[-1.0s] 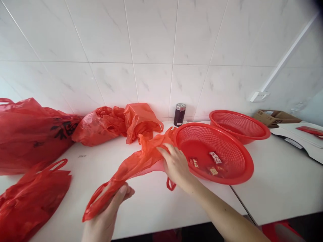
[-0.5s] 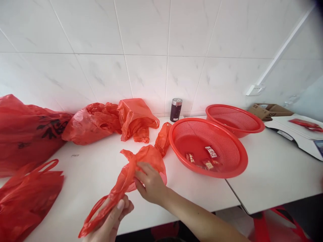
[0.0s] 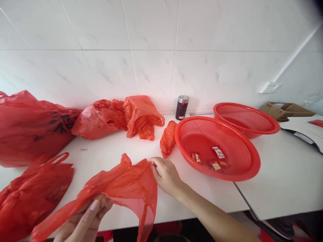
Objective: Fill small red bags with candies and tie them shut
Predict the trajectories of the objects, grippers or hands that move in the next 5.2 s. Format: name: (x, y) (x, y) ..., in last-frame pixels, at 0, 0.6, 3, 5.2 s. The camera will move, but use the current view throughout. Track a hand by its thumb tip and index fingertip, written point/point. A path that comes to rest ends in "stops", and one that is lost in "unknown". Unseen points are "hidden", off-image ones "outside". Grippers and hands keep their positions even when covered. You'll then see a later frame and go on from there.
small red plastic bag: (124, 185) (129, 165) hidden (169, 193)
handful of wrapped candies: (213, 159) (213, 159) (206, 157) (173, 179)
right hand: (154, 168)/(146, 165) (163, 156)/(156, 153) (200, 146)/(194, 145) (180, 175)/(174, 173)

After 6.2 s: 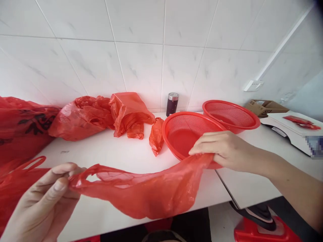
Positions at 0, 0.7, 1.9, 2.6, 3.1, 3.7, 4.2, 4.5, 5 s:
small red plastic bag: (149, 193) (168, 183) (158, 185) (147, 188) (156, 170) (146, 169) (148, 175) (148, 170) (149, 170)
right hand: (213, 145)/(193, 151) (215, 139)/(210, 146) (160, 131)/(151, 136) (159, 143)/(159, 149) (154, 141)/(147, 140) (174, 141)/(175, 144) (156, 155)/(154, 151) (164, 150)/(161, 150) (167, 152)/(163, 151)

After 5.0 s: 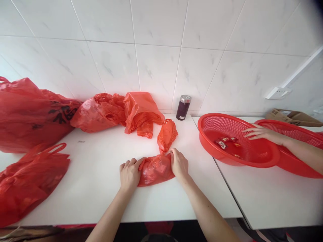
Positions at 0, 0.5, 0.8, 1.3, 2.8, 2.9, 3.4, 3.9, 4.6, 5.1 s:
small red plastic bag: (155, 170) (153, 174) (160, 174) (90, 178) (55, 183) stops
small red plastic bag: (167, 135) (167, 135) (167, 135) (167, 135) (161, 150) (162, 148) (156, 155) (159, 158) (160, 170) (165, 167)
left hand: (135, 167)/(144, 159) (129, 169)/(131, 171) (154, 167)/(157, 162) (93, 158)/(91, 152) (145, 165)/(153, 168) (146, 167)/(154, 167) (123, 167)/(125, 178) (123, 160)/(118, 175) (135, 158)/(139, 157) (141, 173)/(153, 158)
right hand: (174, 155)/(170, 153) (181, 150)/(179, 149) (183, 150)/(181, 148) (180, 150)/(180, 149) (166, 170)/(165, 158) (160, 172)/(159, 158) (179, 158)/(174, 154) (184, 159)/(175, 148) (181, 198)/(172, 182) (191, 161)/(179, 157)

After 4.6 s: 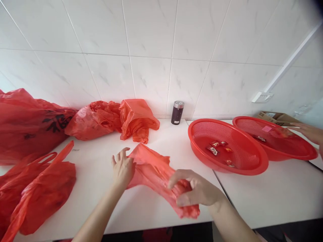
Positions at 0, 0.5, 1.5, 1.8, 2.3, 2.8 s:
small red plastic bag: (156, 175) (161, 172) (163, 183) (163, 186) (170, 195) (177, 198)
handful of wrapped candies: (221, 150) (221, 150) (221, 150) (221, 150) (221, 150) (207, 160)
left hand: (131, 164)/(135, 163) (137, 178)/(148, 163) (148, 184)/(154, 180) (132, 190)/(148, 178) (147, 188)/(151, 174) (152, 187)/(156, 176)
right hand: (174, 199)/(166, 184) (183, 163)/(172, 159) (185, 204)/(172, 179) (187, 198)/(174, 176) (199, 153)/(199, 149) (208, 173)/(198, 151)

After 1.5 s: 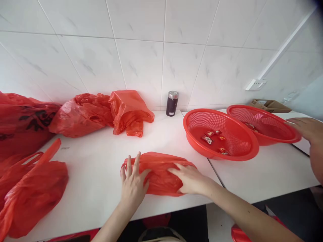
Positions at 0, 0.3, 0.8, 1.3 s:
small red plastic bag: (159, 173) (159, 176) (166, 184) (173, 187)
handful of wrapped candies: (215, 139) (215, 139) (215, 139) (202, 149)
left hand: (144, 176)/(150, 171) (128, 183)/(144, 170) (143, 180)/(147, 166) (147, 179)/(151, 168)
right hand: (181, 191)/(168, 169) (183, 186)/(170, 167) (194, 143)/(194, 139) (203, 161)/(193, 141)

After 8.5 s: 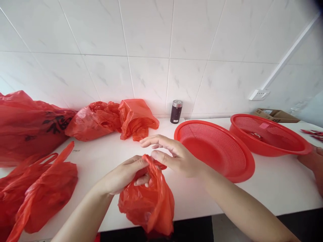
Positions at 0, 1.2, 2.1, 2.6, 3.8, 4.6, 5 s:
small red plastic bag: (148, 198) (141, 169) (137, 169) (136, 168) (139, 161) stops
left hand: (153, 158)/(153, 180) (152, 156)/(157, 159) (114, 170)/(121, 169) (121, 161)/(124, 165) (121, 164)/(127, 160) (126, 164)/(131, 162) (124, 165)/(130, 162)
right hand: (150, 157)/(140, 146) (153, 141)/(148, 138) (156, 139)/(155, 145) (145, 149)/(144, 151) (150, 146)/(151, 148) (146, 152)/(146, 148) (149, 149)/(150, 147)

